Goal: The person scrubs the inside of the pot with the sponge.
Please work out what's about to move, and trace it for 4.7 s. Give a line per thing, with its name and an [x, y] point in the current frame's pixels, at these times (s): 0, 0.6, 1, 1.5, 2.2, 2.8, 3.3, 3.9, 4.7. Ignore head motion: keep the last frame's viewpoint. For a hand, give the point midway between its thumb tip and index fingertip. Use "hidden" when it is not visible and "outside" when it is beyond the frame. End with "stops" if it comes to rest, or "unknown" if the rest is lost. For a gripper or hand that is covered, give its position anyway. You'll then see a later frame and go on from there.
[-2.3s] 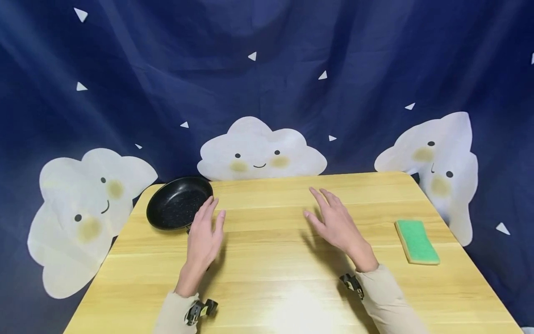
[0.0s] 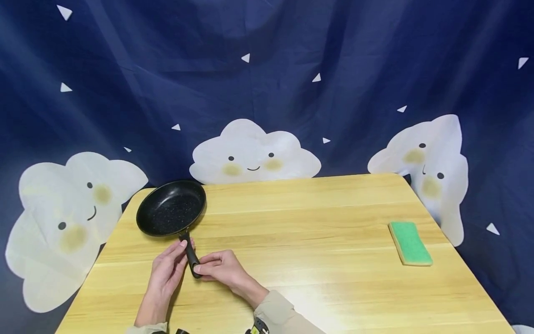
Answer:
black frying pan: [172, 210] [171, 210] [180, 210] [198, 208] [222, 204] [243, 203] [260, 202] [270, 201] [269, 202]
left hand: [182, 241] [183, 242] [188, 244] [203, 247] [226, 245] [246, 244] [264, 243] [274, 241] [276, 244]
right hand: [192, 269] [187, 269] [189, 273] [203, 278] [225, 277] [244, 276] [262, 275] [274, 272] [290, 265]

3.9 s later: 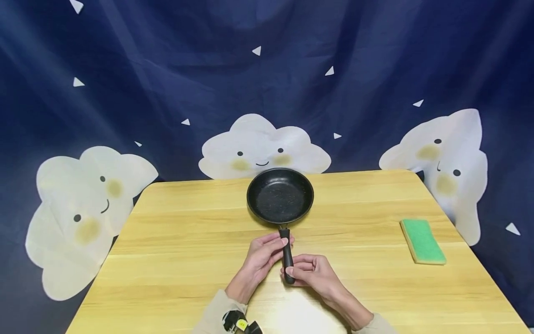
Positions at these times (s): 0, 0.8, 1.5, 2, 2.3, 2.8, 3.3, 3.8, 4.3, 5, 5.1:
green and yellow sponge: [423, 241] [423, 241] [423, 241] [423, 241] [423, 241] [423, 241] [418, 239] [410, 232] [385, 219] [357, 205] [353, 203]
right hand: [285, 269] [300, 262] [344, 237] [378, 223] [397, 220] [409, 224] [411, 230] [404, 221] [380, 211] [351, 198] [347, 196]

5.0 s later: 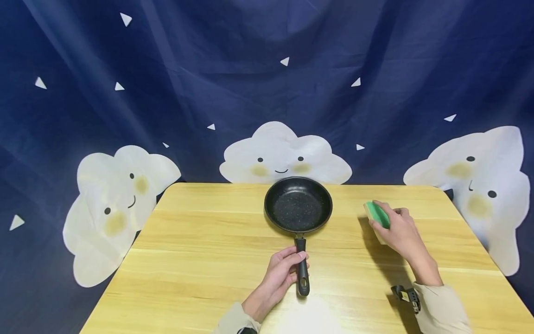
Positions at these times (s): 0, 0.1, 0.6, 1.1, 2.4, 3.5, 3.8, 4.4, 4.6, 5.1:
green and yellow sponge: [380, 219] [376, 216] [356, 203] [332, 197] [299, 208] [291, 219] [289, 219] [285, 219] [284, 218] [281, 213]
right hand: [373, 211] [368, 208] [349, 197] [326, 192] [293, 210] [286, 220] [285, 218] [282, 216] [281, 216] [277, 214]

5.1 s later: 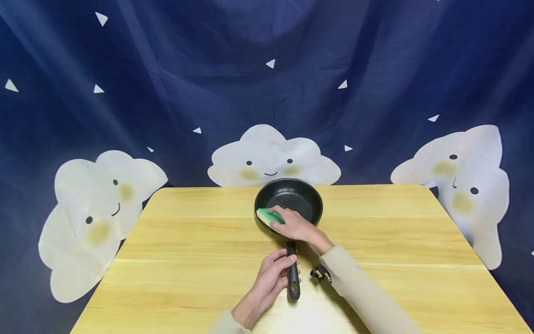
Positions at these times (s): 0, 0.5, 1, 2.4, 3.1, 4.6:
green and yellow sponge: [270, 218] [267, 212] [267, 209] [275, 197] [285, 197] [301, 200]
right hand: [267, 218] [263, 213] [262, 207] [272, 200] [284, 202] [299, 205]

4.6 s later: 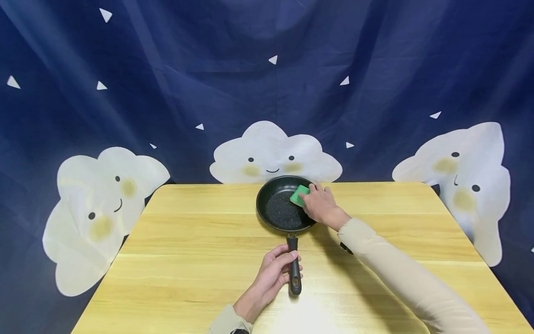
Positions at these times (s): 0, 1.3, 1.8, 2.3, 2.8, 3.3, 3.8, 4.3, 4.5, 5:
green and yellow sponge: [303, 198] [305, 205] [303, 209] [300, 214] [297, 217] [292, 219] [286, 220] [279, 219] [277, 218] [272, 214]
right hand: [301, 202] [303, 211] [303, 214] [300, 217] [296, 219] [290, 221] [284, 222] [276, 219] [273, 218] [267, 212]

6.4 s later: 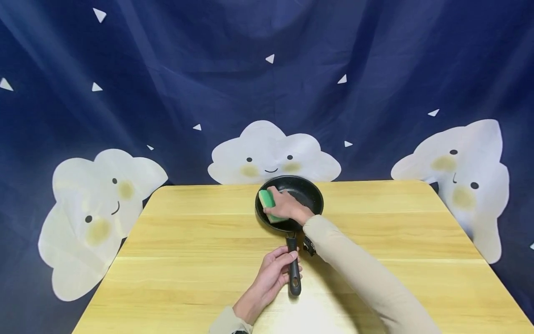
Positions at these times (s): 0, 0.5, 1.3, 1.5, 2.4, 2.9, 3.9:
green and yellow sponge: [270, 203] [273, 197] [286, 194] [291, 194] [294, 202] [294, 206] [287, 216]
right hand: [264, 198] [268, 195] [282, 197] [287, 197] [290, 202] [291, 208] [283, 218]

